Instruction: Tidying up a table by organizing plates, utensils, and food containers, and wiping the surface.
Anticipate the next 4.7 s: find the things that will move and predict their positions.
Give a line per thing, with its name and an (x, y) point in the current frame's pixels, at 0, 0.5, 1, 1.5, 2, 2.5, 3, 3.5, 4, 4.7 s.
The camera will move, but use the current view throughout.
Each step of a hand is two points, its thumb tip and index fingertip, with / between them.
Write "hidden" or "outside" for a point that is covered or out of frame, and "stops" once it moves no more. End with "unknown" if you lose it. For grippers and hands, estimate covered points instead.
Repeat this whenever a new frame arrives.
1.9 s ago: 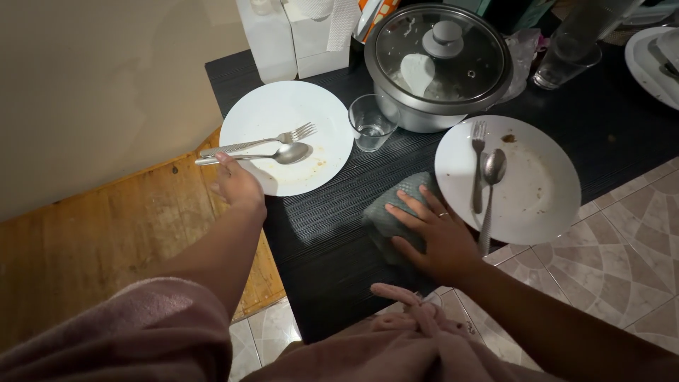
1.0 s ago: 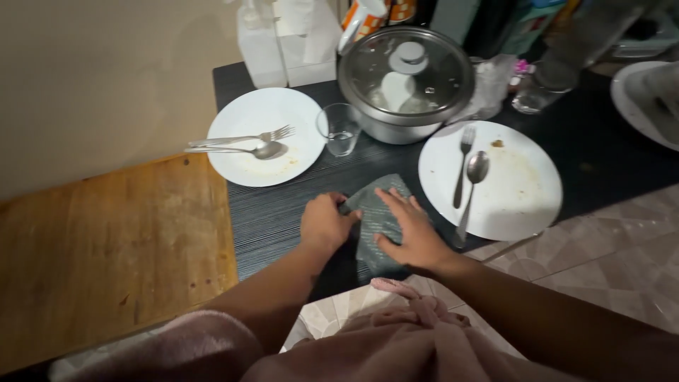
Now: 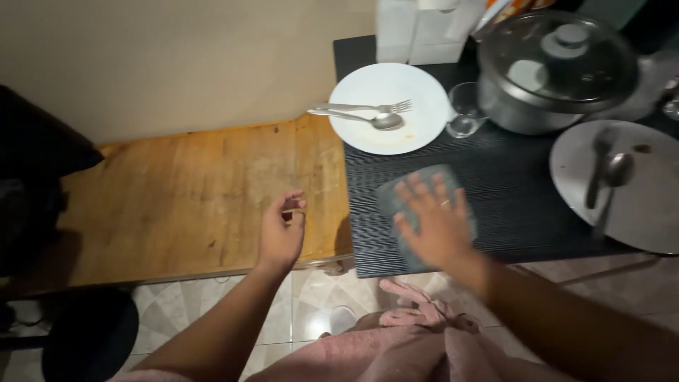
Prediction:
gray-green cleaning cloth: (426, 214) (439, 188) (475, 196) (417, 224) outside outside (678, 167) (549, 200) outside outside
white plate with food scrap, fork and spoon: (626, 186) (626, 186) (626, 186) (626, 186) (626, 186) (593, 182) (497, 205) (411, 187) (397, 195) (401, 189)
left hand: (301, 212)/(302, 196) (265, 220)/(269, 203) (273, 216)/(279, 199) (369, 190)/(373, 175) (555, 175)/(541, 182) (537, 181)/(526, 179) (439, 225)/(425, 223) (347, 226)/(340, 222) (335, 236)/(327, 232) (338, 229)/(330, 225)
right hand: (402, 218)/(409, 182) (407, 186)/(414, 156) (446, 192)/(452, 163) (420, 240)/(402, 222) outside outside (644, 163)/(660, 133) (539, 211)/(523, 180) (554, 183)/(550, 154) (627, 185)/(620, 157)

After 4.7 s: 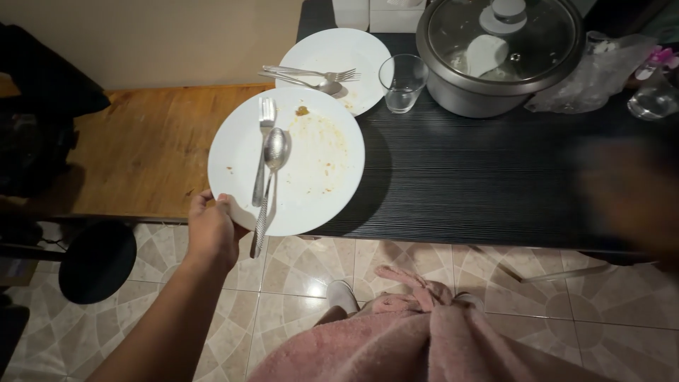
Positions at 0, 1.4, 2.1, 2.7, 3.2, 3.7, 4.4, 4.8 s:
gray-green cleaning cloth: (615, 191) (583, 179) (598, 183) (654, 173) (403, 115) (310, 126) (317, 94) (326, 75)
lightly stained white plate with fork and spoon: (334, 72) (334, 72) (334, 72) (334, 72) (311, 85) (240, 96) (226, 90) (222, 85)
white plate with food scrap, fork and spoon: (286, 161) (451, 174) (457, 172) (432, 167) stops
left hand: (223, 193)/(223, 189) (383, 180)/(377, 177) (380, 164)/(366, 172) (253, 102)/(254, 112) (262, 93)/(271, 91) (193, 106)/(204, 101) (174, 101)/(188, 97) (167, 95)/(182, 90)
right hand: (521, 183)/(520, 152) (574, 180)/(579, 146) (590, 185)/(588, 153) outside (402, 98)/(425, 87) (300, 128)/(306, 101) (305, 95)/(315, 72) (312, 75)/(325, 54)

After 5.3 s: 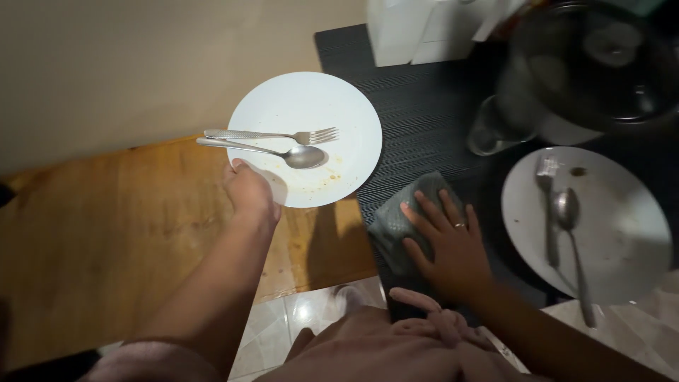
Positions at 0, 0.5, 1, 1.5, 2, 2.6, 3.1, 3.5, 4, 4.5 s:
gray-green cleaning cloth: (416, 223) (465, 223) (659, 196) outside outside outside outside (642, 199) (461, 274) (557, 260)
lightly stained white plate with fork and spoon: (304, 139) (376, 129) (391, 119) (392, 112) stops
white plate with food scrap, fork and spoon: (586, 225) (586, 225) (586, 225) (586, 225) (599, 210) (564, 236) (479, 273) (400, 295) (283, 345) (391, 279)
left hand: (234, 161)/(248, 151) (317, 141)/(322, 137) (342, 137)/(334, 140) (467, 180)/(453, 173) (526, 203)/(497, 205) (478, 262)/(471, 259) (387, 341)/(385, 333) (302, 371)/(306, 360) outside (296, 343)/(300, 334)
right hand: (406, 241)/(404, 205) (485, 227)/(473, 209) outside outside outside outside outside/(673, 185) (593, 211)/(599, 177) (453, 317)/(421, 288) (555, 284)/(530, 246)

